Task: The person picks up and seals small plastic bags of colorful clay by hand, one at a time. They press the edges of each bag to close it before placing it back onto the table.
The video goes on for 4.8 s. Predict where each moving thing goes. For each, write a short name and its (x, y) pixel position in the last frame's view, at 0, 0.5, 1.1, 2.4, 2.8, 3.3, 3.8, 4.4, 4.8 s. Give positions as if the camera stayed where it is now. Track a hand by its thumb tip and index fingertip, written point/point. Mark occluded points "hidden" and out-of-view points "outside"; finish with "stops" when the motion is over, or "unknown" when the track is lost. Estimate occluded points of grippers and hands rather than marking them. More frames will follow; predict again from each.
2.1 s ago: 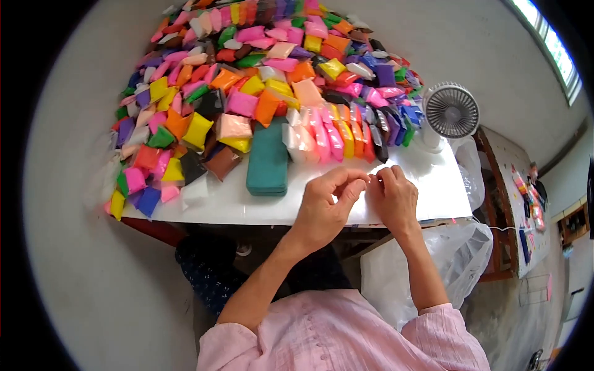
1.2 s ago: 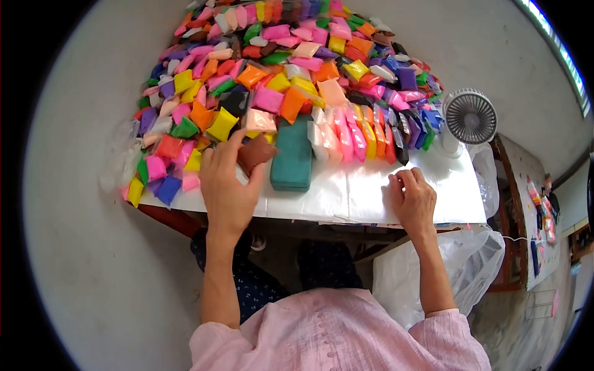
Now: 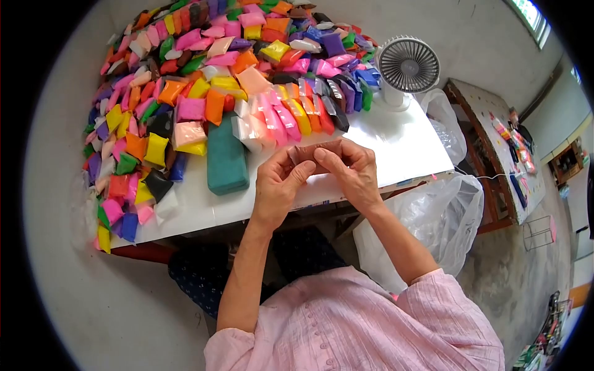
brown clay bag: (315, 156) (311, 154) (314, 165) (323, 153) (323, 163) (311, 158) (324, 156) (332, 150) (330, 153)
left hand: (313, 163)/(314, 154) (303, 154)/(306, 153) (314, 164)/(318, 156) (310, 158)/(313, 147) (314, 159)/(323, 145) (315, 162)/(309, 147) (310, 160)/(310, 155) (322, 171)/(317, 171) (322, 171)/(319, 172)
right hand: (319, 152)/(318, 157) (320, 161)/(327, 171) (319, 155)/(323, 165) (322, 158)/(323, 162) (332, 143)/(323, 173) (320, 157)/(318, 158) (323, 146)/(321, 154) (337, 141)/(339, 159) (336, 171)/(352, 164)

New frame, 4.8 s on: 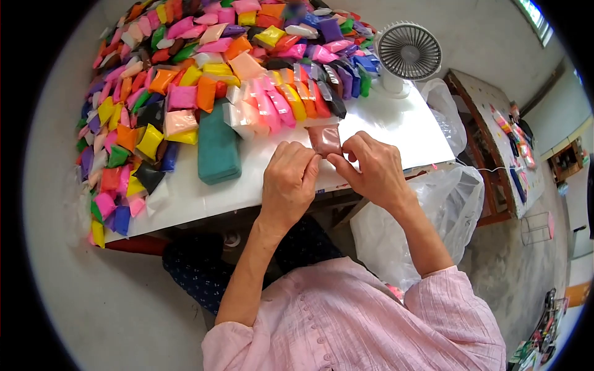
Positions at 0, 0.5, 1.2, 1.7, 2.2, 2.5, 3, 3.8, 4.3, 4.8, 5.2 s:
brown clay bag: (325, 139) (322, 140) (325, 136) (350, 129) (356, 95) (348, 98) stops
left hand: (317, 159)/(314, 159) (316, 160)/(312, 160) (317, 163)/(317, 164) (323, 150)/(324, 140) (318, 158)/(314, 148) (318, 158)/(316, 152) (320, 159)/(318, 155) (280, 154)/(279, 147) (150, 134)/(152, 130) (93, 116)/(85, 119) (100, 117)/(92, 123)
right hand: (332, 159)/(349, 152) (332, 157)/(345, 158) (343, 161)/(346, 157) (354, 129)/(349, 129) (353, 102)/(364, 95) (353, 112)/(356, 99) (348, 110)/(353, 103) (351, 130)/(358, 119) (349, 133)/(354, 125) stops

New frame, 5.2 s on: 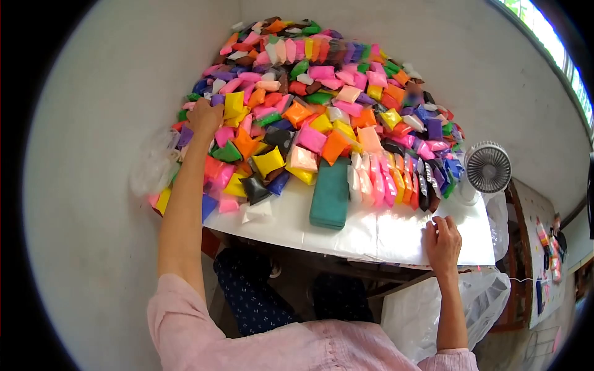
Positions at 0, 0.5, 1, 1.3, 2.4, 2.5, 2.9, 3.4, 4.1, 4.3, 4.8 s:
purple clay bag: (216, 100) (226, 83) (415, 222) (412, 226) (413, 233) (413, 234) (423, 231) (417, 228) (417, 227) (412, 223) (425, 227)
left hand: (218, 105)/(206, 104) (230, 86)/(216, 81) (414, 229)/(414, 213) (416, 236)/(416, 225) (415, 239)/(413, 235) (416, 239)/(414, 238) (417, 239)/(424, 214) (419, 234)/(421, 227) (415, 228)/(414, 226) (419, 232)/(413, 222) (419, 242)/(417, 220)
right hand: (431, 225)/(435, 222) (431, 225)/(435, 222) (425, 221)/(422, 212) (418, 223)/(418, 220) (422, 229)/(423, 242) (425, 229)/(425, 243) (435, 223)/(426, 239) (426, 232)/(425, 233) (427, 224)/(421, 225) (426, 223)/(422, 219) (429, 228)/(421, 220)

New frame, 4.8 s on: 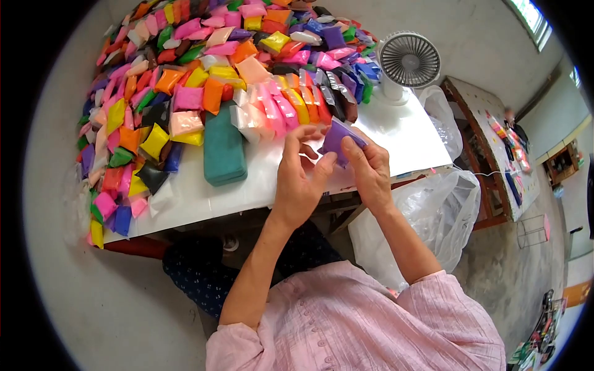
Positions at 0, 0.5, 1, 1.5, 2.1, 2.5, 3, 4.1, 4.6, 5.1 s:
purple clay bag: (341, 141) (331, 142) (323, 136) (333, 133) (330, 134) (327, 136) (325, 140) (388, 117) (361, 103) (357, 97)
left hand: (337, 160)/(325, 136) (332, 152)/(332, 152) (314, 138)/(319, 141) (310, 145)/(316, 144) (316, 152)/(314, 148) (319, 155)/(315, 152) (323, 160)/(317, 163) (321, 152)/(321, 144) (321, 157)/(320, 154) (324, 162)/(322, 159)
right hand: (343, 140)/(331, 134) (330, 140)/(328, 138) (321, 148)/(328, 156) (332, 131)/(328, 143) (335, 130)/(339, 150) (337, 152)/(350, 151) (338, 153)/(351, 162) (384, 127)/(392, 125) (366, 118)/(371, 109) (364, 115)/(368, 110)

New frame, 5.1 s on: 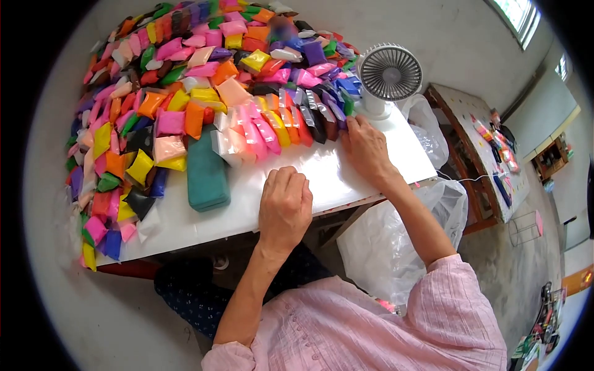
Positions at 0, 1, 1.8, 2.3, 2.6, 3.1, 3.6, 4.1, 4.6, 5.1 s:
blue clay bag: hidden hidden hidden hidden (134, 113) (254, 153) (329, 162) (346, 162) stops
left hand: (305, 185)/(302, 182) (195, 140)/(202, 136) (135, 126)/(132, 122) (141, 122)/(134, 115) (131, 114)/(126, 113) (237, 148)/(242, 140) (324, 153)/(328, 152) (346, 166)/(343, 160) (339, 168)/(339, 167) (338, 173)/(336, 166)
right hand: (345, 133)/(349, 127) (345, 154)/(350, 155) (345, 153)/(350, 155) (345, 155)/(352, 156) (345, 156)/(352, 157) (344, 155)/(352, 156) (349, 151)/(345, 150) (350, 159)/(352, 157) (344, 168)/(358, 176) (344, 175)/(351, 172)

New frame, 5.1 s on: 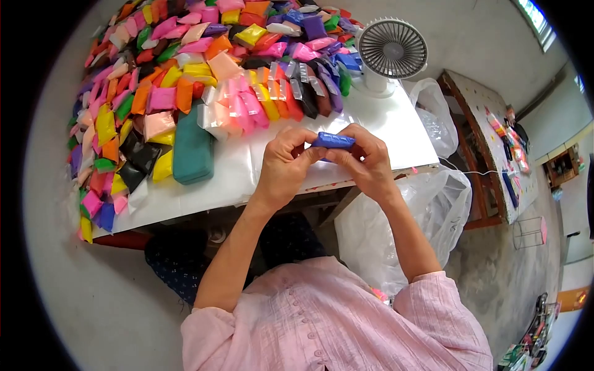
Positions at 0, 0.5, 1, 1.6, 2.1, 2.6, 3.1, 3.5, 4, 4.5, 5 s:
left hand: (323, 149)/(321, 142) (325, 150)/(329, 150) (324, 155)/(324, 150) (322, 138)/(316, 125) (323, 131)/(328, 133) (317, 131)/(324, 131) (324, 156)/(318, 148) (320, 152)/(316, 151) (316, 152)/(313, 152) (318, 155)/(312, 155) (325, 163)/(319, 164)
right hand: (328, 153)/(337, 149) (344, 157)/(342, 139) (330, 139)/(330, 142) (337, 145)/(336, 126) (336, 141)/(334, 130) (338, 134)/(338, 134) (348, 122)/(345, 135) (355, 119)/(348, 135) (335, 158)/(348, 155) (336, 154)/(348, 156) (346, 155)/(353, 162)

